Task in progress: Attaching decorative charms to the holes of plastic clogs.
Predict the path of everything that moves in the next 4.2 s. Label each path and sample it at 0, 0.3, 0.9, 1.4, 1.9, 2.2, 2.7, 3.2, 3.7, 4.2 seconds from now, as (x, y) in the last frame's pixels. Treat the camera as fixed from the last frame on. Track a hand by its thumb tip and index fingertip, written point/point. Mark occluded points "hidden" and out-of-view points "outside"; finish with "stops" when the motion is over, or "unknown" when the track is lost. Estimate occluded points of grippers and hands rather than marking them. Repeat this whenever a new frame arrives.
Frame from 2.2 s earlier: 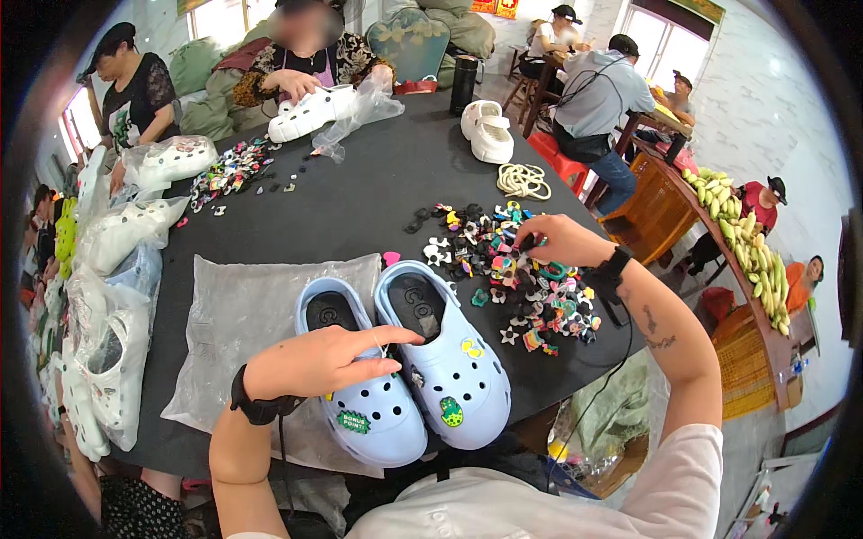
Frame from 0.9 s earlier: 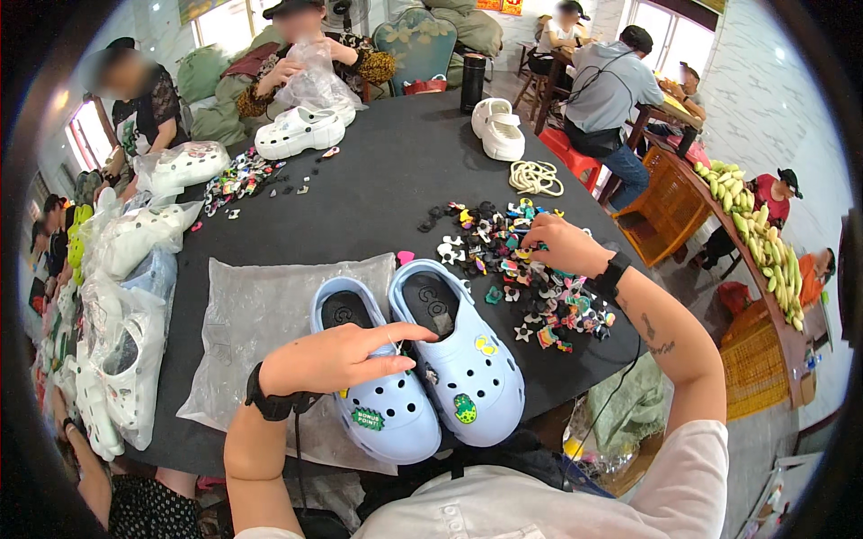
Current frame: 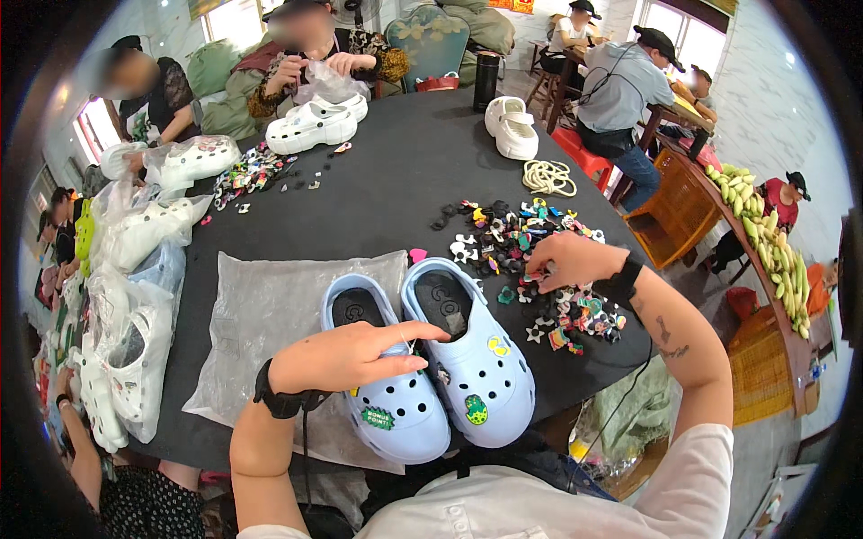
pink and white charm: hidden hidden hidden hidden hidden hidden (537, 275) (560, 304) hidden hidden
right hand: (540, 282)/(532, 272) (528, 248)/(515, 229) (515, 260)/(493, 243) (532, 275)/(505, 272) (544, 267)/(537, 255) (535, 259)/(528, 249) (552, 277)/(543, 267) (567, 315)/(564, 296) (558, 330)/(553, 292) (547, 325)/(534, 297)

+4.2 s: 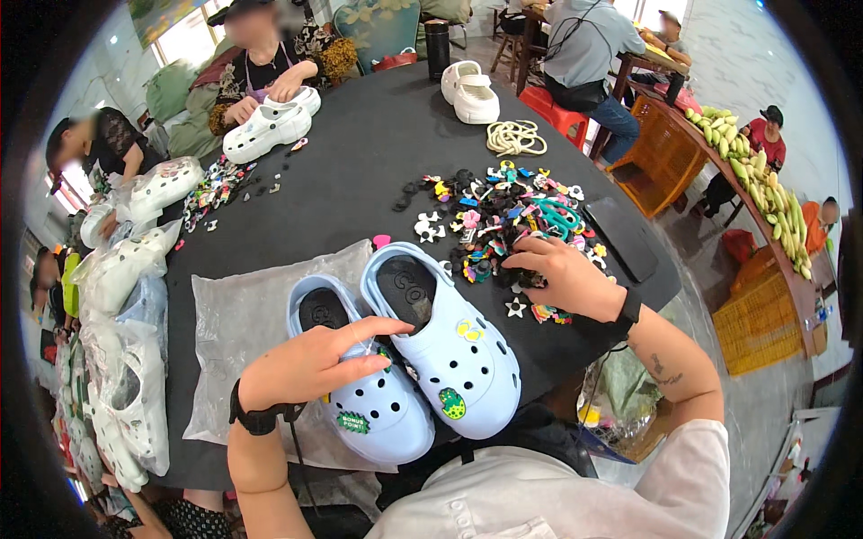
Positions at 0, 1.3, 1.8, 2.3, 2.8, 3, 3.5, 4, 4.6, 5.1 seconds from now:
yellow, black and white charm: hidden hidden hidden hidden hidden hidden hidden (518, 316) (494, 349) (484, 367)
left hand: (384, 363)/(403, 326) (380, 363)/(398, 327) (381, 363)/(401, 328) (383, 364)/(399, 331) (382, 364)/(401, 328) (383, 364)/(402, 327) (383, 364)/(403, 327) (386, 358)/(404, 328) (379, 345)/(402, 322) (377, 342)/(396, 325)
right hand: (530, 295)/(510, 267) (551, 250)/(544, 246) (558, 250)/(543, 242) (565, 244)/(557, 232) (554, 264)/(549, 251) (545, 283)/(533, 268) (505, 270)/(496, 254) (525, 315)/(520, 301) (507, 360)/(492, 331) (495, 363)/(477, 338)

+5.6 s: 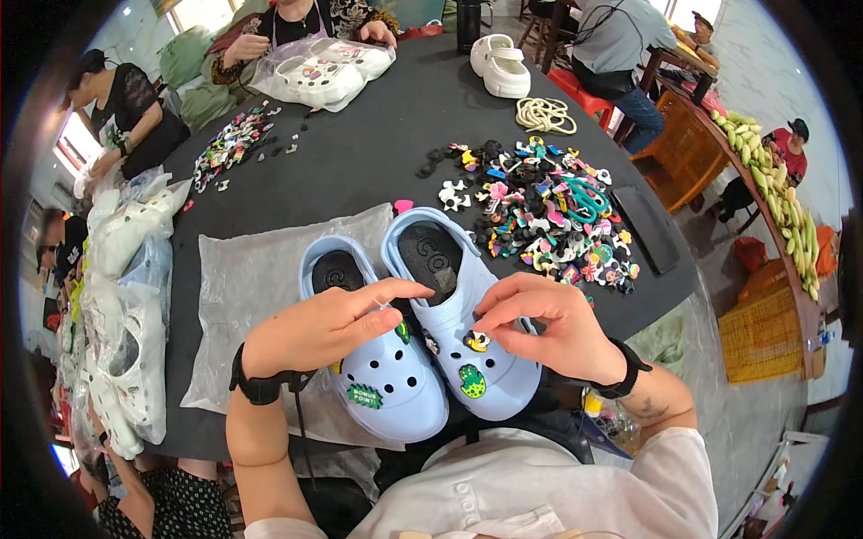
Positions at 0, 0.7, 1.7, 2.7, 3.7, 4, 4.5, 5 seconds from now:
yellow, black and white charm: (477, 340) (516, 336) (521, 338) (517, 350) (500, 347) (499, 349) stops
right hand: (498, 336)/(479, 330) (516, 357)/(497, 327) (512, 360)/(522, 327) (525, 355)/(526, 340) (505, 353)/(507, 296) (504, 353)/(514, 274) (500, 355)/(497, 279) (498, 355)/(496, 265)

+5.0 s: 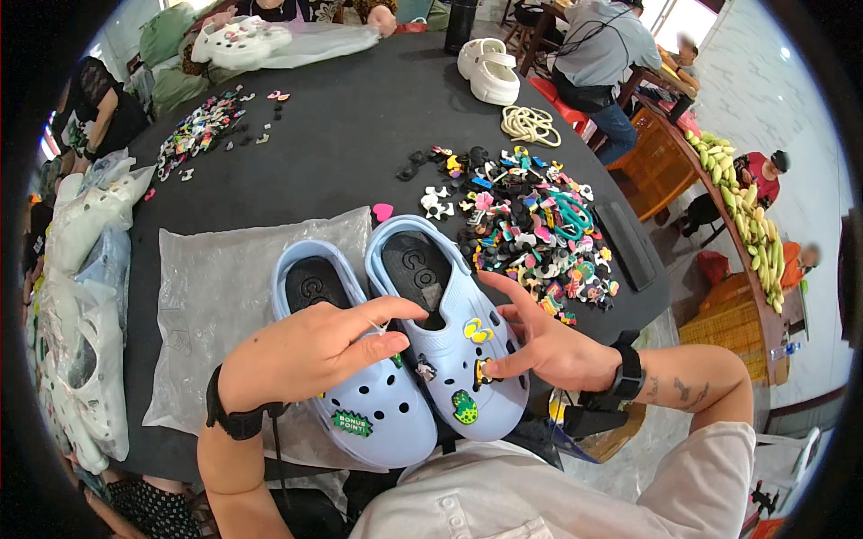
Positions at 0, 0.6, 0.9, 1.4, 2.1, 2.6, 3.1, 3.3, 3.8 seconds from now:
left hand: (401, 340)/(416, 316) (398, 339)/(413, 318) (397, 338)/(413, 314) (377, 336)/(398, 312) (378, 338)/(401, 311) (382, 337)/(393, 315) (384, 337)/(408, 310) (385, 338)/(409, 313) (382, 335)/(402, 312)
right hand: (486, 375)/(480, 279) (482, 377)/(477, 273) (478, 375)/(476, 280) (489, 374)/(498, 337) (492, 376)/(488, 316) (489, 374)/(483, 315) (547, 254)/(545, 238) (544, 256)/(542, 244) (599, 240)/(602, 242)

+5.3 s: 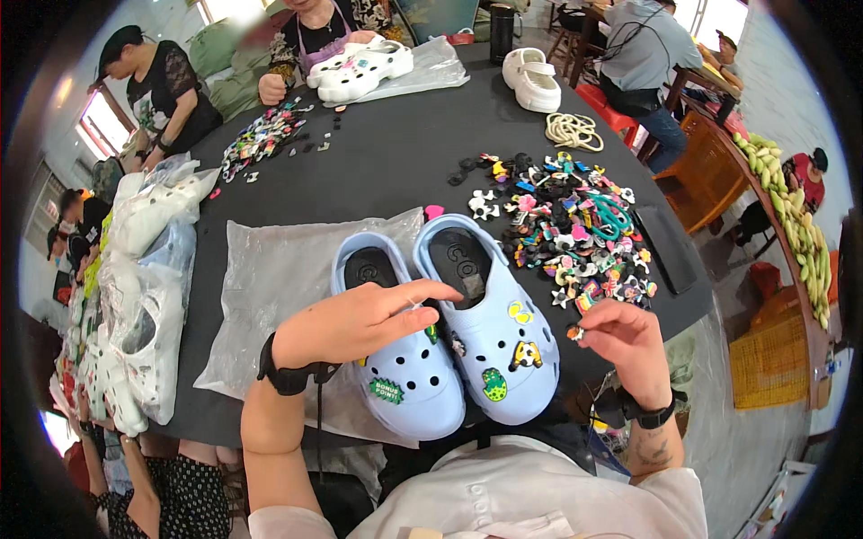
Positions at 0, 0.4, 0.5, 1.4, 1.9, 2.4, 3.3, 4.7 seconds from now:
light blue clog with pineapple charm: (489, 318) (489, 318) (489, 318) (492, 312) (512, 292) stops
yellow, black and white charm: (526, 354) (526, 354) (526, 354) (536, 347) (569, 308) stops
small orange, white and black charm: (576, 333) (531, 378) (516, 375) (480, 387) (460, 392) (455, 381) (442, 377) (437, 377)
left hand: (431, 313)/(450, 296) (434, 315)/(448, 300) (431, 314)/(450, 284) (429, 318)/(392, 305) (426, 361)/(410, 351) (428, 356)/(413, 347) (429, 391)/(391, 333) (424, 350)/(385, 335)
right hand: (585, 339)/(584, 322) (549, 381)/(542, 350) (535, 374)/(527, 340) (495, 449)/(458, 453) (497, 391)/(461, 388) (463, 378)/(449, 361) (441, 383)/(458, 320) (443, 393)/(442, 325)

